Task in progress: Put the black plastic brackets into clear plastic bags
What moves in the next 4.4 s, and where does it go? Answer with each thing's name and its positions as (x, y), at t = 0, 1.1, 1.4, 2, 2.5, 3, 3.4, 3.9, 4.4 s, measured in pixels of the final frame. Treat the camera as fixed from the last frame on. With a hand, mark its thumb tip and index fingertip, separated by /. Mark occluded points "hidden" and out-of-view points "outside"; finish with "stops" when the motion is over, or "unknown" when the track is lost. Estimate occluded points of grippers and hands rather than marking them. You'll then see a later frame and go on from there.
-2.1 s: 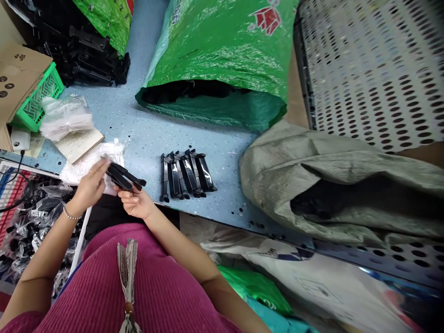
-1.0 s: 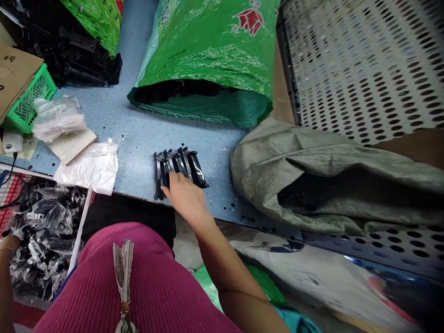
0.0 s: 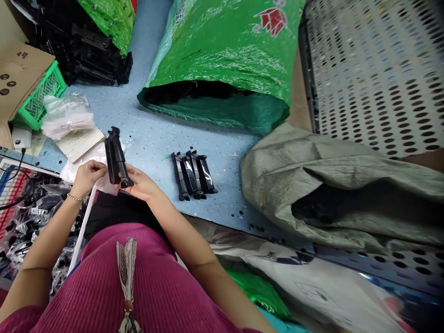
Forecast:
pair of black plastic brackets: (117, 158) (120, 160) (113, 180) (52, 219) hidden hidden hidden hidden hidden
pair of black plastic brackets: (184, 176) (184, 176) (184, 176) (185, 167) (165, 172) (126, 159) (126, 157) (115, 153) (118, 165)
clear plastic bag: (105, 179) (100, 172) (98, 175) (59, 215) hidden hidden hidden hidden hidden
left hand: (108, 170)/(103, 169) (87, 173)/(97, 164) (91, 178)/(98, 157) (54, 225)/(58, 220) (63, 187)/(61, 193) (106, 165)/(103, 168) (94, 168)/(94, 161) (100, 165)/(93, 156) (89, 169)/(95, 153)
right hand: (117, 173)/(117, 169) (121, 174)/(125, 174) (116, 189)/(112, 193) (173, 181)/(172, 173) (169, 184)/(167, 174) (126, 174)/(126, 172) (125, 171)/(128, 171) (115, 168)/(118, 168) (120, 180)/(117, 182)

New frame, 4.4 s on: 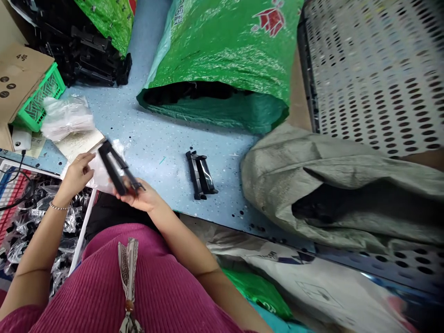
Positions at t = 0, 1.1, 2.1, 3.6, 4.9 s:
pair of black plastic brackets: (201, 175) (194, 172) (125, 159) (114, 184) hidden
left hand: (89, 171)/(95, 155) (50, 204)/(46, 210) (97, 168)/(93, 169) (92, 174)/(97, 156) (64, 202)/(60, 203)
right hand: (120, 181)/(117, 184) (196, 183)/(194, 182) (129, 170)/(127, 172) (121, 190)/(115, 195) (136, 188)/(133, 184)

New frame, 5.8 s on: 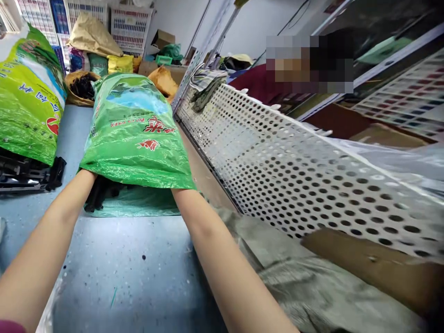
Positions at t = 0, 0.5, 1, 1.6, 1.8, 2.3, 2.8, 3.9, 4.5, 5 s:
pair of black plastic brackets: hidden hidden (99, 247) (98, 263) (115, 310) outside (79, 328) outside stops
pair of black plastic brackets: hidden hidden hidden (113, 290) (113, 290) (113, 290) (113, 290) outside outside outside
pair of black plastic brackets: hidden hidden hidden (140, 315) (140, 315) (140, 315) (140, 315) (140, 315) outside outside

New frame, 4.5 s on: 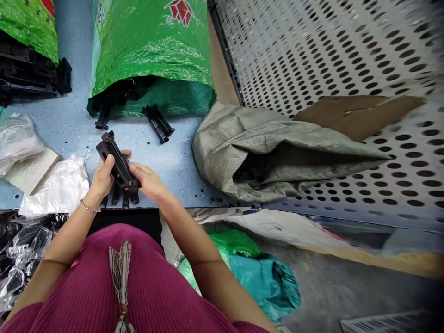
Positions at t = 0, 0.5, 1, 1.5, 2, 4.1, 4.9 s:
pair of black plastic brackets: (130, 195) (130, 195) (130, 195) (130, 195) (130, 195) (159, 167) (161, 177)
pair of black plastic brackets: (115, 196) (115, 196) (115, 196) (115, 196) (115, 196) (145, 174) (111, 198)
pair of black plastic brackets: (116, 160) (108, 171) (106, 178) (114, 178) (125, 178) stops
pair of black plastic brackets: (158, 123) (158, 123) (156, 121) (116, 170) (104, 165) (122, 175) (122, 175)
pair of black plastic brackets: (103, 117) (103, 117) (103, 117) (103, 117) (103, 117) (109, 178) (72, 180)
right hand: (134, 159)/(127, 169) (117, 180)/(119, 183) (161, 121)/(161, 120) (127, 154)/(128, 160) (115, 181)/(120, 188) (142, 179)/(144, 165) (84, 192)/(82, 192)

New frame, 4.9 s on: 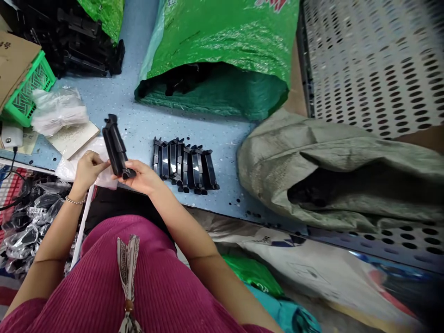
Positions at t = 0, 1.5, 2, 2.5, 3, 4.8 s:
pair of black plastic brackets: (176, 162) (176, 162) (176, 162) (176, 162) (176, 162) (152, 168)
pair of black plastic brackets: (161, 158) (160, 160) (144, 167) (124, 154) (119, 153) hidden
left hand: (107, 162)/(99, 165) (45, 226)/(37, 233) (89, 181)/(89, 180) (100, 163)/(94, 162) (92, 163)/(82, 158) (52, 206)/(38, 214)
right hand: (122, 164)/(118, 165) (160, 167)/(165, 155) (153, 173)/(153, 163) (127, 166)/(126, 167) (118, 162)/(121, 164) (163, 160)/(154, 159)

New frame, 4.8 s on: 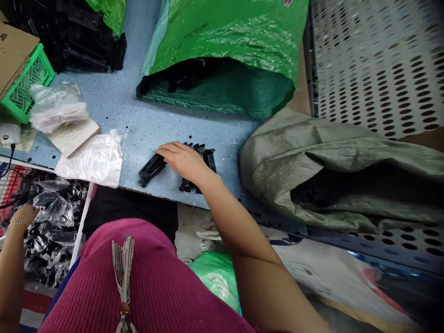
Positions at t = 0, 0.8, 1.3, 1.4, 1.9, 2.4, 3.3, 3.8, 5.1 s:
pair of black plastic brackets: (207, 161) (207, 161) (207, 161) (207, 161) (207, 161) (207, 161) (207, 161) (207, 161) (191, 162)
pair of black plastic brackets: (191, 180) (191, 180) (191, 180) (191, 180) (191, 180) (171, 162) (118, 152) (114, 172) hidden
pair of black plastic brackets: (155, 166) (121, 144) (119, 175) (125, 174) (46, 216) hidden hidden hidden hidden
clear plastic bag: hidden (98, 165) (101, 167) (109, 169) (44, 202) hidden hidden hidden hidden
left hand: (51, 204)/(37, 212) (90, 160)/(81, 160) (97, 173)/(102, 150) (103, 180)/(111, 158) (58, 219)/(58, 213) (61, 192)/(54, 203) (89, 162)/(85, 162) (88, 168)/(90, 146) (63, 191)/(56, 201)
right hand: (164, 158)/(156, 157) (120, 154)/(121, 159) (122, 181)/(115, 187) (124, 178)/(118, 185) (169, 171)/(166, 163) (176, 173)/(178, 159) (116, 163)/(121, 164) (118, 183)/(114, 187) (189, 173)/(186, 172)

